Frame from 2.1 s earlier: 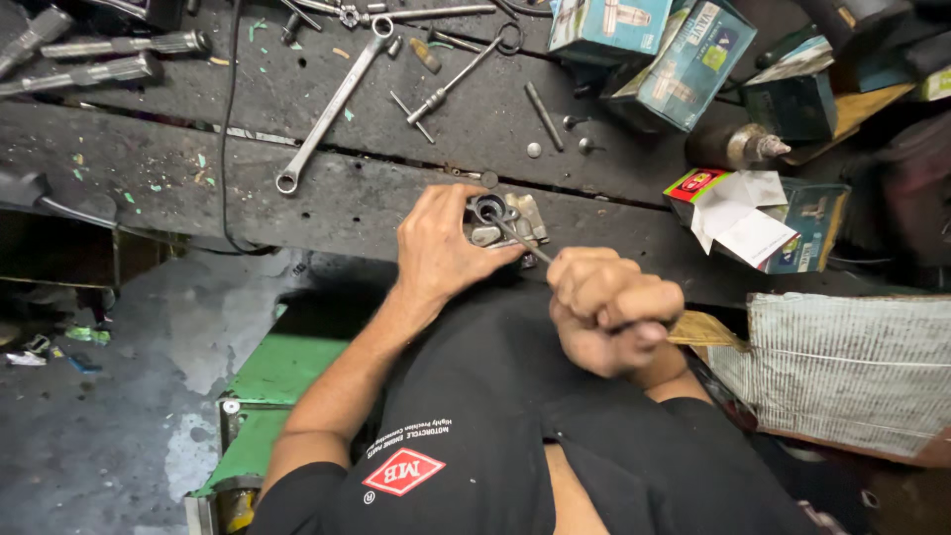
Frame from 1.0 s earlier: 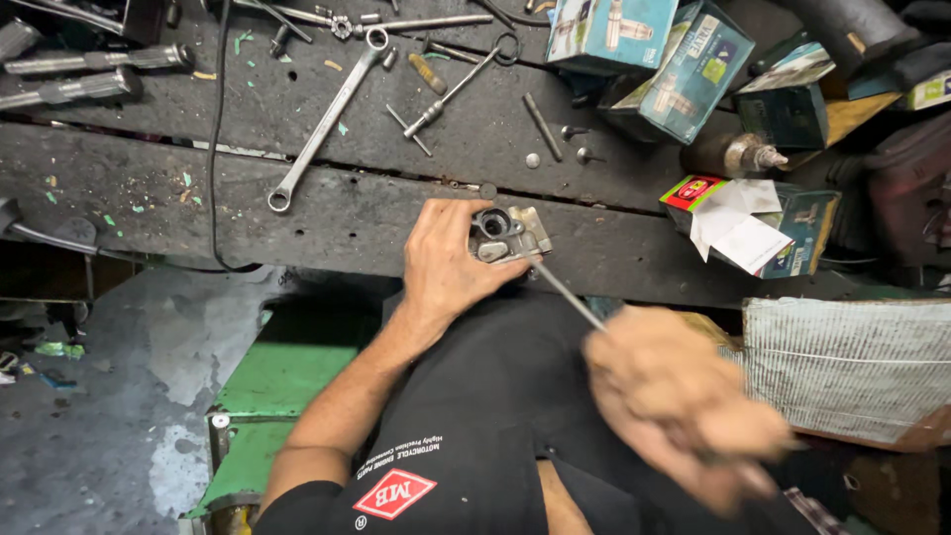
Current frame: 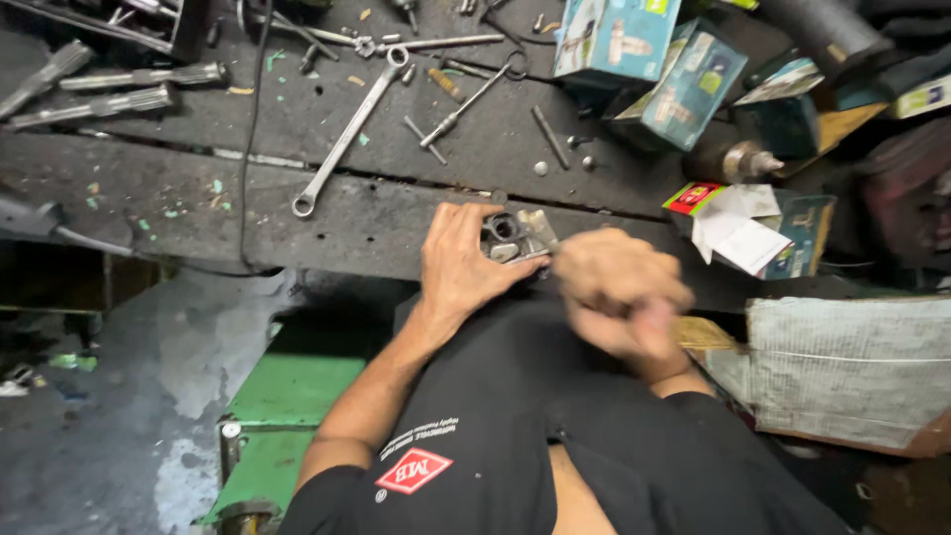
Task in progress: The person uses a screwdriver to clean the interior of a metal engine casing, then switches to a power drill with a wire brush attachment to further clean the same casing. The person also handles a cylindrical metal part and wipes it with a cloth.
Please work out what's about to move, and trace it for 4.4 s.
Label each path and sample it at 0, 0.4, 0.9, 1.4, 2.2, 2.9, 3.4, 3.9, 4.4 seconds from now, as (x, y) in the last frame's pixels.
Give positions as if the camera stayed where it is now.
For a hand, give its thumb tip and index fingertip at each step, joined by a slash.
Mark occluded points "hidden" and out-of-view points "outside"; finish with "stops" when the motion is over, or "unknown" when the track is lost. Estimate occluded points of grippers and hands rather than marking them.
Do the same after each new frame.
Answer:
metal engine casing: (514, 236) (520, 240) (522, 246) (529, 247) (518, 227) (509, 216) (531, 234) (554, 223) (551, 269)
green-handled screwdriver: (562, 259) (572, 265) (618, 322) (575, 286) (605, 272) (595, 348) (700, 324) (733, 310) (627, 289)
left hand: (539, 262)/(498, 215) (542, 265)/(501, 219) (541, 268)/(506, 219) (538, 270)/(509, 226) (503, 299)/(499, 207) (506, 293)/(592, 258) (527, 309)/(586, 235) (553, 269)/(555, 183) (545, 322)/(561, 226)
right hand: (693, 357)/(632, 332) (675, 351)/(638, 333) (759, 436)/(677, 406) (651, 358)/(628, 348) (711, 365)/(670, 345) (706, 458)/(659, 426) (831, 416)/(773, 387) (867, 392)/(808, 373) (754, 379)/(702, 345)

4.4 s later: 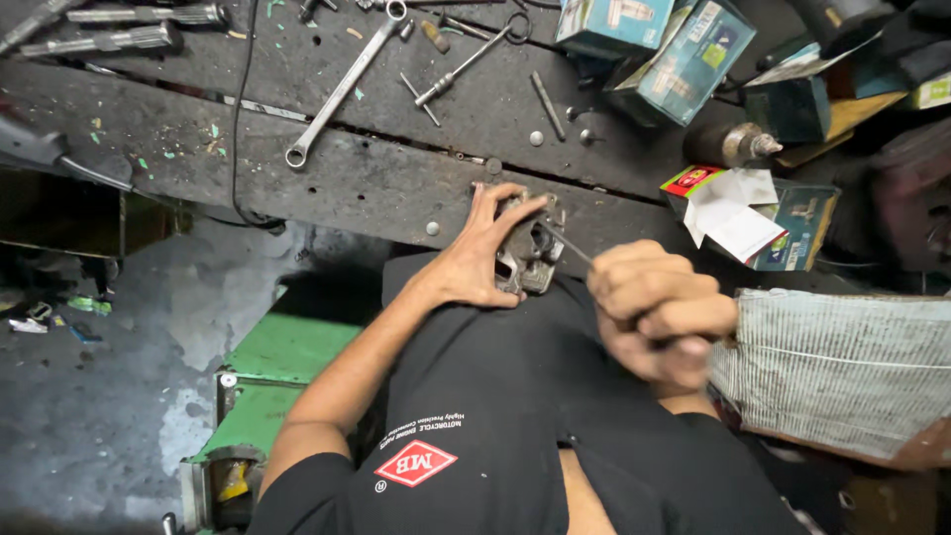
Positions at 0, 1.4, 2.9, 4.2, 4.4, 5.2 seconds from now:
metal engine casing: (526, 245) (551, 228) (553, 219) (569, 197) (573, 192) (572, 201)
green-handled screwdriver: (585, 259) (582, 255) (638, 285) (658, 252) (645, 247) (630, 237)
left hand: (516, 300)/(538, 201) (558, 251)/(556, 162) (569, 251)/(555, 157) (590, 226)/(541, 134) (589, 225)/(544, 134) (590, 233)/(557, 142)
right hand: (702, 356)/(658, 322) (724, 347)/(688, 318) (793, 416)/(693, 343) (792, 343)/(751, 271) (807, 370)/(740, 287) (826, 357)/(750, 296)

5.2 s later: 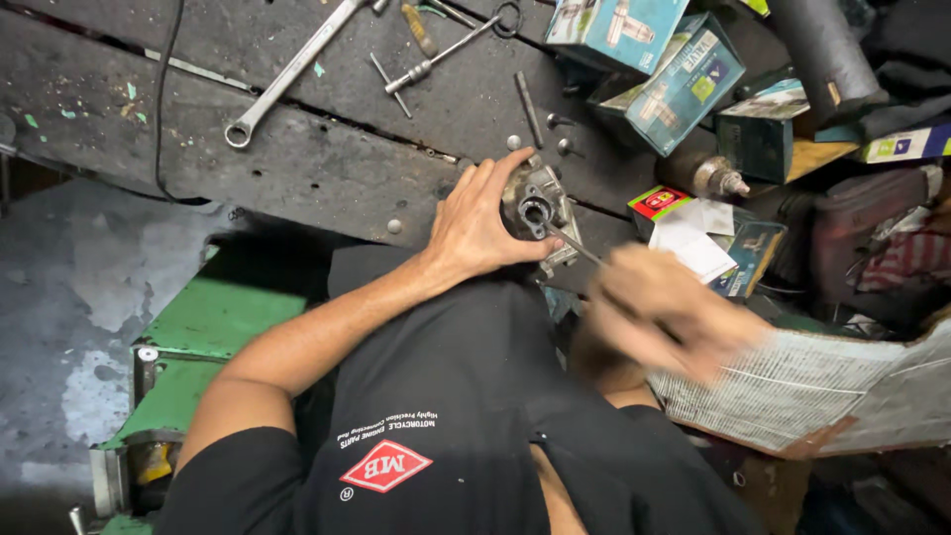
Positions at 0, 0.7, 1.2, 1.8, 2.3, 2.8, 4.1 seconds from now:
green-handled screwdriver: (597, 260) (555, 272) (523, 264) (539, 246) (544, 266) (518, 261) (541, 232)
left hand: (555, 248)/(529, 152) (549, 266)/(538, 154) (560, 239)/(530, 136) (554, 245)/(533, 140) (551, 239)/(517, 136) stops
right hand: (764, 392)/(704, 330) (575, 376)/(558, 353) (440, 339)/(453, 329) (478, 314)/(477, 314) (504, 349)/(512, 343) (444, 342)/(456, 335) (464, 286)/(487, 316)

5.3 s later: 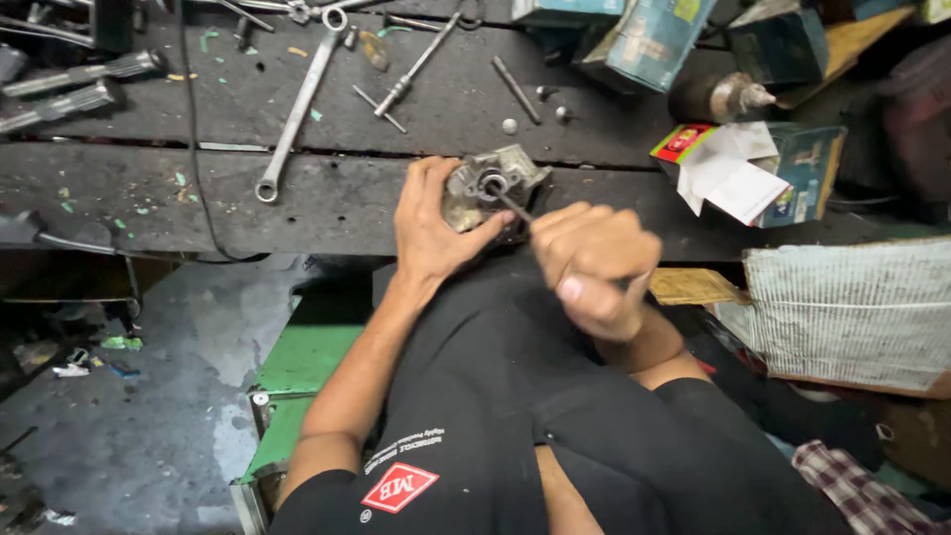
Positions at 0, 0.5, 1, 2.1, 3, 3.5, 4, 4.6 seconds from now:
metal engine casing: (495, 192) (495, 189) (494, 186) (487, 205) (535, 233) (532, 229) (497, 185) (481, 177)
green-handled screwdriver: (528, 218) (544, 215) (551, 237) (597, 257) (562, 235) (568, 247) (655, 221) (620, 228)
left hand: (504, 215)/(458, 163) (508, 209)/(476, 150) (505, 201)/(477, 146) (494, 229)/(466, 177) (526, 262)/(533, 213) (526, 261)/(534, 211) (508, 214)/(475, 159) (518, 209)/(445, 127)
right hand: (567, 288)/(584, 292) (606, 299)/(616, 284) (629, 336)/(624, 325) (641, 316)/(662, 293) (659, 213)/(667, 236) (635, 226)/(658, 246) (748, 273)/(751, 268) (736, 296)/(709, 294)

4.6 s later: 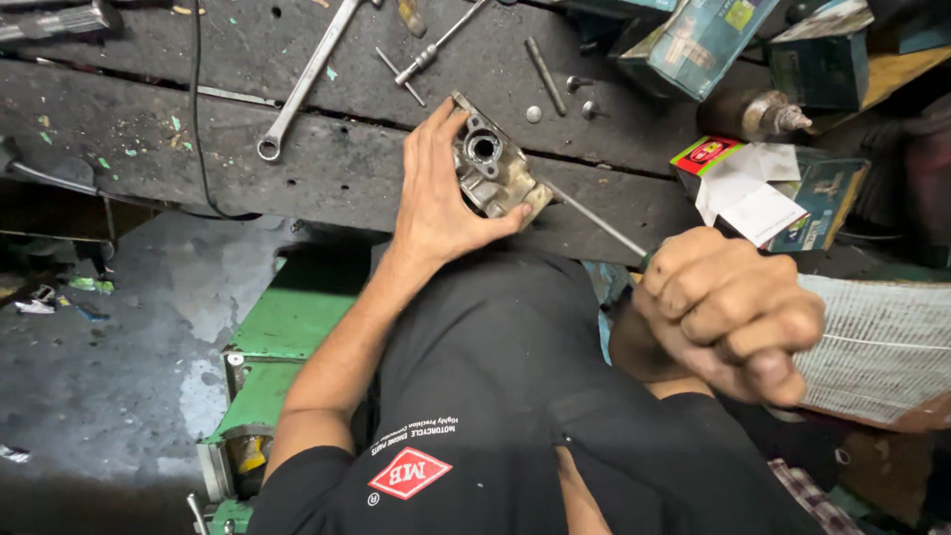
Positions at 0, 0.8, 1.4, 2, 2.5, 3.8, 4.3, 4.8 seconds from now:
metal engine casing: (492, 166) (488, 155) (493, 154) (422, 191) (468, 184) (491, 203) (476, 179) (479, 181)
green-handled screwdriver: (636, 250) (529, 154) (495, 163) (664, 189) (602, 216) (519, 294) (548, 254) (467, 275)
left hand: (525, 206)/(462, 106) (523, 196)/(456, 106) (529, 201)/(463, 110) (416, 258)/(356, 139) (484, 253)/(401, 148) (461, 261)/(460, 164) (470, 236)/(390, 167) (493, 226)/(419, 163)
right hand: (751, 346)/(718, 335) (593, 194)/(603, 210) (580, 223)/(605, 218) (793, 206)/(774, 227) (712, 261)/(696, 256) (534, 403)/(578, 379) (620, 305)/(623, 296) (490, 319)/(526, 295)

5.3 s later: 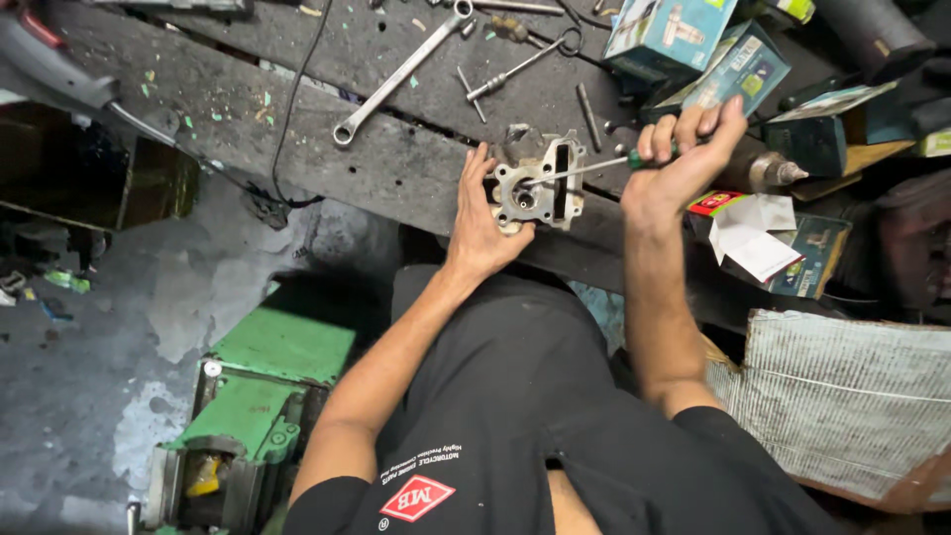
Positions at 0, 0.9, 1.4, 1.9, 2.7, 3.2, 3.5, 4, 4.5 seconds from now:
green-handled screwdriver: (624, 159) (616, 194) (554, 225) (563, 260) (577, 200) (576, 178) (592, 187) (618, 144) (595, 140)
left hand: (526, 223)/(488, 160) (515, 214)/(513, 135) (520, 216)/(519, 138) (517, 213)/(516, 134) (519, 215)/(520, 135) (520, 213)/(512, 132) stops
right hand: (739, 120)/(700, 145) (729, 170)/(708, 191) (526, 312)/(560, 318) (547, 333)/(579, 332) (559, 228)/(582, 234) (586, 236)/(605, 233) (623, 207)/(642, 213) (676, 148)/(671, 175) (688, 88)/(682, 127)

